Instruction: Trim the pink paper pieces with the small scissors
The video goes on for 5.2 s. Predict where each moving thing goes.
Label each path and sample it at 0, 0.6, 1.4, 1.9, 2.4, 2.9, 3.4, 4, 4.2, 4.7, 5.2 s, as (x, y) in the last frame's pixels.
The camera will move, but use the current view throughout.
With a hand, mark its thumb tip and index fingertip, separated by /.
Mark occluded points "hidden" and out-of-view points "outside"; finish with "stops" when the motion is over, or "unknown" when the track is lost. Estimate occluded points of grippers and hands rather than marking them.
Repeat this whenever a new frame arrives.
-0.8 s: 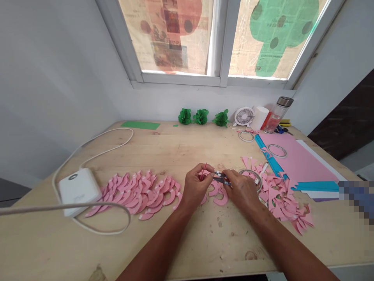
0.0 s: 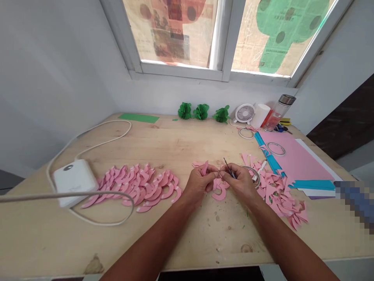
small black scissors: (230, 170) (229, 169) (230, 167) (229, 168) (233, 166) (235, 165) (235, 165) (231, 169) (228, 172) (221, 180) (223, 177)
curved pink paper cutout: (205, 168) (206, 170) (207, 170) (206, 169) (209, 173) (209, 178) (212, 176) (208, 181) stops
left hand: (221, 174)/(218, 175) (221, 173)/(217, 175) (222, 174)/(220, 173) (223, 174)/(218, 174) (216, 166)/(221, 171) (211, 162)/(223, 171) (216, 165)/(224, 169) (210, 162)/(220, 164) (209, 162)/(218, 163) stops
right hand: (220, 172)/(221, 176) (220, 170)/(222, 178) (220, 171)/(223, 175) (220, 171)/(222, 176) (224, 169)/(225, 171) (225, 168)/(226, 170) (226, 169)/(226, 171) (222, 173)/(220, 175) (220, 178)/(215, 178) (213, 187)/(204, 184) (214, 181)/(207, 179)

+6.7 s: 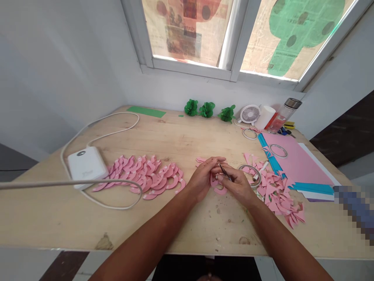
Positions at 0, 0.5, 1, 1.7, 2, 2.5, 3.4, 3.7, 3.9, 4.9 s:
small black scissors: (225, 173) (236, 165) (238, 164) (238, 164) (239, 162) (239, 163) (239, 162) (240, 161) (240, 162) (237, 164)
curved pink paper cutout: (213, 179) (219, 166) (221, 164) (221, 163) (223, 162) (221, 163) (220, 163) (220, 162) (220, 163) (217, 164)
left hand: (218, 159)/(225, 160) (220, 160)/(224, 157) (226, 166)/(224, 159) (223, 167)/(223, 158) (223, 166)/(223, 157) (221, 167)/(222, 156) (217, 168)/(222, 152) (217, 167)/(222, 153) (216, 167)/(222, 153) (218, 164)/(220, 159)
right hand: (218, 176)/(209, 170) (227, 168)/(220, 164) (230, 166)/(222, 164) (230, 166)/(222, 161) (231, 165)/(224, 159) (231, 165)/(223, 161) (231, 163)/(223, 158) (232, 163)/(224, 158) (232, 163)/(224, 159) (229, 166)/(221, 163)

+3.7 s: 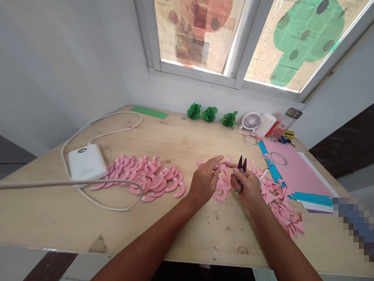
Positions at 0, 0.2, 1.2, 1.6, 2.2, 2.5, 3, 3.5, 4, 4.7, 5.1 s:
small black scissors: (242, 168) (242, 168) (238, 170) (237, 171) (238, 171) (236, 173) (237, 175) (232, 177) stops
left hand: (218, 172)/(224, 158) (217, 172)/(224, 158) (219, 169)/(222, 164) (220, 168)/(223, 164) (223, 169)/(221, 171) (224, 172)/(222, 174) stops
right hand: (234, 169)/(226, 163) (234, 169)/(225, 164) (230, 172)/(223, 169) (228, 174)/(221, 171) (228, 172)/(223, 173) (228, 173)/(227, 177) (230, 173)/(230, 175) (227, 176)/(227, 176) stops

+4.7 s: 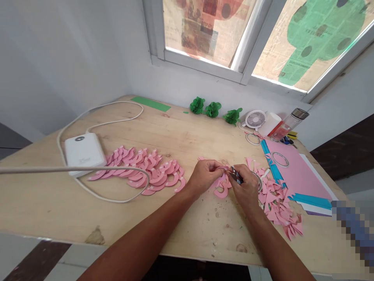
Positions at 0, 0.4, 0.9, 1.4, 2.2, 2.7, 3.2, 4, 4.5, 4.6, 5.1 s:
small black scissors: (236, 175) (235, 175) (235, 176) (234, 176) (240, 172) (242, 170) (244, 169) (235, 173) (231, 175) (231, 175) (229, 181)
curved pink paper cutout: (223, 169) (223, 169) (223, 170) (220, 169) (223, 167) (228, 170) (229, 170) (217, 158) (219, 157) (219, 157) (222, 161)
left hand: (225, 171)/(228, 172) (227, 171)/(227, 173) (227, 171)/(227, 174) (226, 171)/(224, 176) (228, 170)/(227, 173) (229, 172)/(228, 176) (227, 175)/(229, 171) (221, 163)/(221, 161) (223, 165)/(220, 160) (223, 166)/(220, 160) (227, 168)/(223, 164)
right hand: (228, 172)/(229, 174) (229, 173)/(229, 174) (228, 173)/(230, 174) (229, 174)/(229, 174) (230, 172)/(230, 174) (232, 171)/(231, 173) (234, 169)/(233, 171) (232, 175)/(230, 173) (231, 178)/(228, 175) (231, 178)/(228, 175) (227, 182)/(224, 173)

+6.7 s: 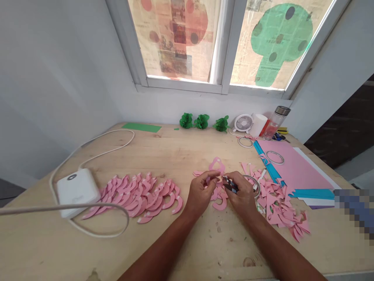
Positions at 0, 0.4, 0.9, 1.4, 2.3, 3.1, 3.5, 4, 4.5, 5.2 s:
small black scissors: (229, 183) (226, 186) (226, 185) (225, 185) (222, 185) (234, 180) (233, 179) (233, 179) (232, 179) (234, 176)
left hand: (218, 180)/(221, 174) (216, 179)/(220, 176) (215, 180)/(219, 178) (215, 179)/(217, 182) (213, 178)/(214, 182) (217, 180)/(219, 184) (219, 181)/(220, 186) (218, 183)/(223, 183) (214, 182)/(219, 178) (220, 179)/(221, 181)

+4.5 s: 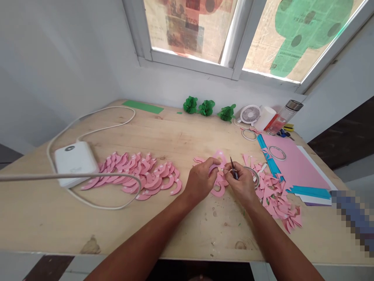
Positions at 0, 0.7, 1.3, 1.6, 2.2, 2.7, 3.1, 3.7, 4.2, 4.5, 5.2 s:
curved pink paper cutout: (219, 160) (221, 161) (220, 161) (221, 162) (219, 162) (219, 164) (218, 167) stops
left hand: (216, 170)/(221, 166) (222, 168)/(223, 169) (220, 166)/(219, 171) (219, 166)/(218, 171) (218, 165)/(217, 171) (218, 167)/(217, 172) (219, 168)/(216, 173) (220, 169)/(217, 175) stops

